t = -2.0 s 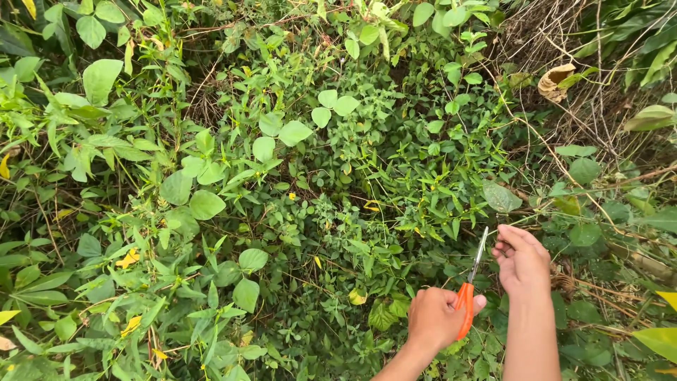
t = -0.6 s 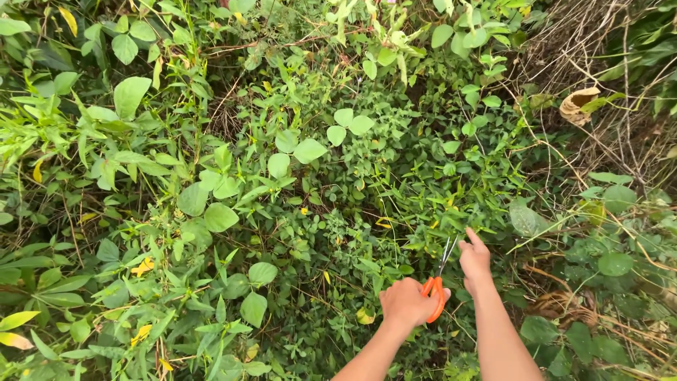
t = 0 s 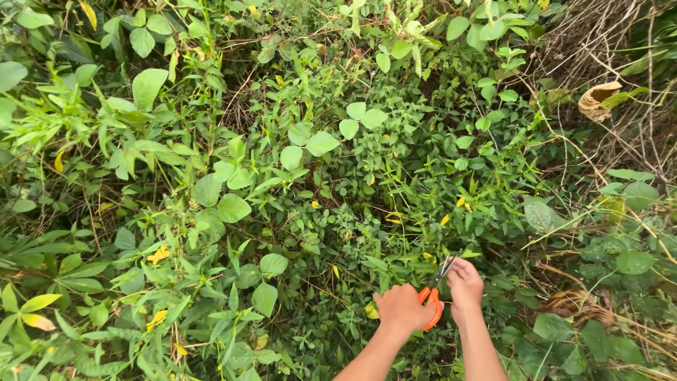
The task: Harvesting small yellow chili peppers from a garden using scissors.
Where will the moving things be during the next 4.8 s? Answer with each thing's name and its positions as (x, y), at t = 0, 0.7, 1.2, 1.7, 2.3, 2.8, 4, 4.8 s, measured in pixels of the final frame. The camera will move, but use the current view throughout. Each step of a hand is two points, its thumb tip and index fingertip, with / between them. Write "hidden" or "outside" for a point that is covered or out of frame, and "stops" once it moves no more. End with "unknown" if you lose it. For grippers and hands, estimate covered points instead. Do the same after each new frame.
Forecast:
orange-handled scissors: (435, 290) (426, 297) (427, 297) (422, 301) (419, 292) (419, 293) (413, 302) (412, 300)
left hand: (438, 303)/(413, 313) (429, 314)/(405, 319) (430, 314)/(404, 318) (429, 318)/(397, 319) (427, 309)/(399, 311) (426, 312)/(402, 316) (419, 321)/(395, 329) (419, 316)/(391, 324)
right hand: (448, 268)/(451, 258) (451, 276)/(461, 273) (449, 276)/(452, 272) (443, 285)/(444, 280) (443, 277)/(442, 272) (443, 278)/(441, 274) stops

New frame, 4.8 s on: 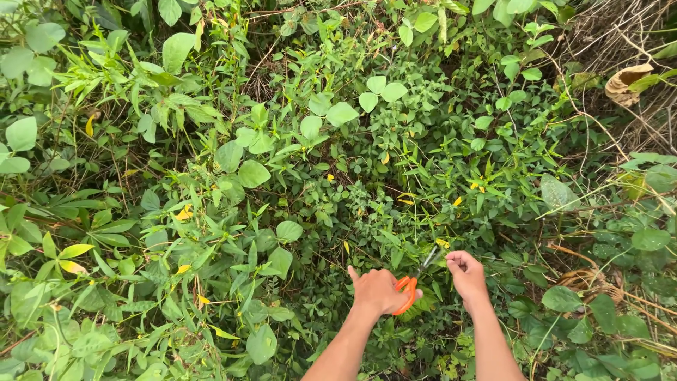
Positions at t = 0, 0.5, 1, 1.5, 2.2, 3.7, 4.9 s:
orange-handled scissors: (415, 278) (408, 281) (415, 286) (423, 284) (423, 277) (425, 291) (423, 293)
left hand: (421, 295)/(392, 301) (396, 293)/(385, 292) (424, 300)/(394, 314) (432, 301)/(405, 313) (432, 293)/(405, 304) (432, 309)/(403, 321) (421, 311)/(398, 307)
right hand: (448, 261)/(446, 258) (443, 260)/(440, 258) (450, 255)/(449, 249) (450, 258)/(448, 252) (451, 256)/(449, 250) (460, 252)/(458, 242) (456, 268)/(458, 261)

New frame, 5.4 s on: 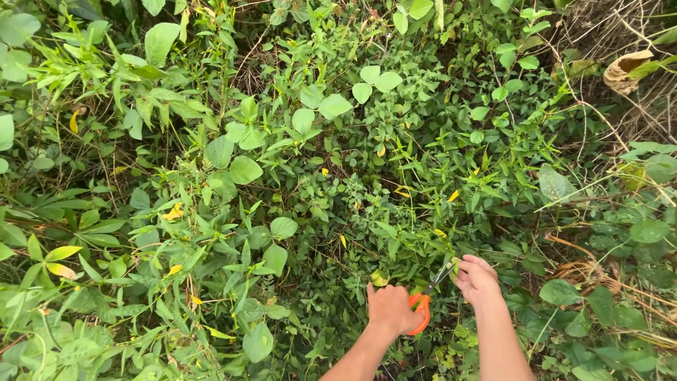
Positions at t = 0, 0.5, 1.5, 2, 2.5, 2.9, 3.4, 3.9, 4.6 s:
orange-handled scissors: (426, 295) (429, 287) (438, 293) (438, 291) (439, 287) (442, 285) (436, 286) stops
left hand: (422, 313)/(400, 310) (425, 304)/(404, 304) (448, 309)/(419, 321) (446, 309)/(420, 322) (444, 302)/(419, 308) (451, 298)/(423, 310) (449, 292)/(434, 311) (443, 306)/(413, 321) (444, 304)/(415, 316)
right hand: (459, 261)/(463, 254) (460, 261)/(465, 256) (464, 263)/(468, 257) (465, 262)/(468, 255) (459, 267)/(462, 259) (457, 266)/(460, 257) (452, 268)/(455, 258) (462, 263)/(460, 251) (467, 244)/(466, 244)

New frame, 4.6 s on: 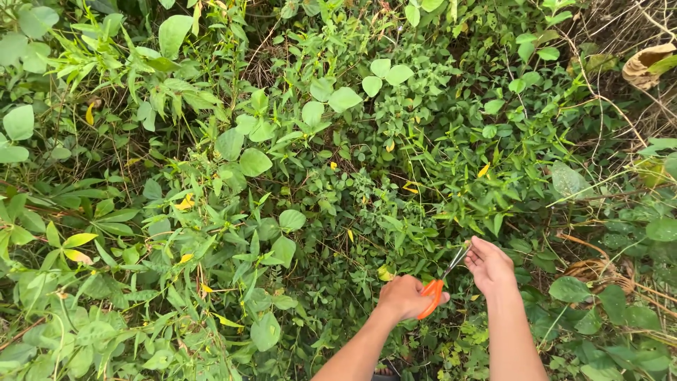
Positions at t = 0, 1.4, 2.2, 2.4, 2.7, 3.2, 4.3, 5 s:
orange-handled scissors: (440, 282) (399, 276) (391, 273) (391, 271) (387, 269) (391, 273) stops
left hand: (448, 298)/(419, 309) (406, 288)/(387, 299) (398, 285)/(379, 295) (398, 284)/(378, 292) (396, 279)/(378, 286) (399, 284)/(374, 294) (396, 288)/(374, 296) (405, 282)/(382, 294)
right hand: (475, 239)/(474, 238) (423, 244)/(425, 222) (427, 228)/(401, 236) (427, 228)/(399, 236) (431, 228)/(403, 237) (434, 229)/(402, 235) (435, 225)/(401, 228) (443, 228)/(403, 233)

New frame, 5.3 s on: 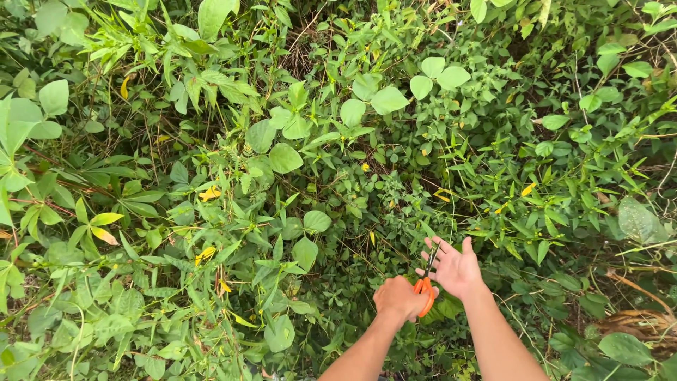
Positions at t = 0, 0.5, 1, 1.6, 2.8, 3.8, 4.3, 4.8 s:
orange-handled scissors: (426, 278) (427, 280) (433, 277) (433, 279) (428, 281) (426, 285) (423, 283) (423, 292)
left hand: (437, 288)/(417, 307) (438, 291)/(422, 308) (445, 285)/(429, 306) (443, 289)/(431, 303) (440, 287)/(420, 304) (436, 291)/(420, 309) (435, 289)/(416, 309) (433, 303)/(410, 317)
right hand: (470, 236)/(432, 236) (469, 233)/(433, 236) (469, 233)/(431, 237) (469, 234)/(441, 236) (462, 249)/(436, 256) (458, 262)/(432, 277) (461, 258)/(437, 275) (461, 259)/(438, 277)

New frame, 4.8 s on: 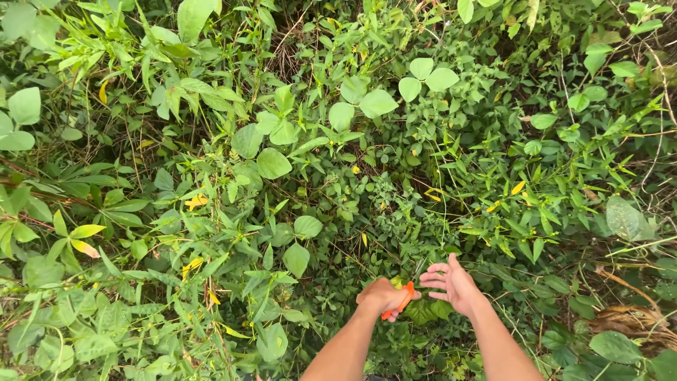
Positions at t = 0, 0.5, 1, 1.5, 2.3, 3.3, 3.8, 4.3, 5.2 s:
orange-handled scissors: (410, 285) (417, 288) (416, 286) (410, 285) (436, 276) (450, 263) (457, 256) stops
left hand: (420, 296)/(397, 310) (425, 301)/(403, 312) (426, 295)/(406, 308) (420, 295)/(402, 306) (444, 295)/(414, 305) (459, 283)/(426, 295) (470, 274)/(435, 290) stops
right hand: (452, 254)/(428, 271) (454, 253)/(435, 276) (450, 251)/(433, 275) (445, 252)/(434, 274) (472, 240)/(471, 238) (501, 225)/(504, 220) (485, 225)/(489, 220) (485, 227)/(490, 222) (496, 222)/(502, 220)

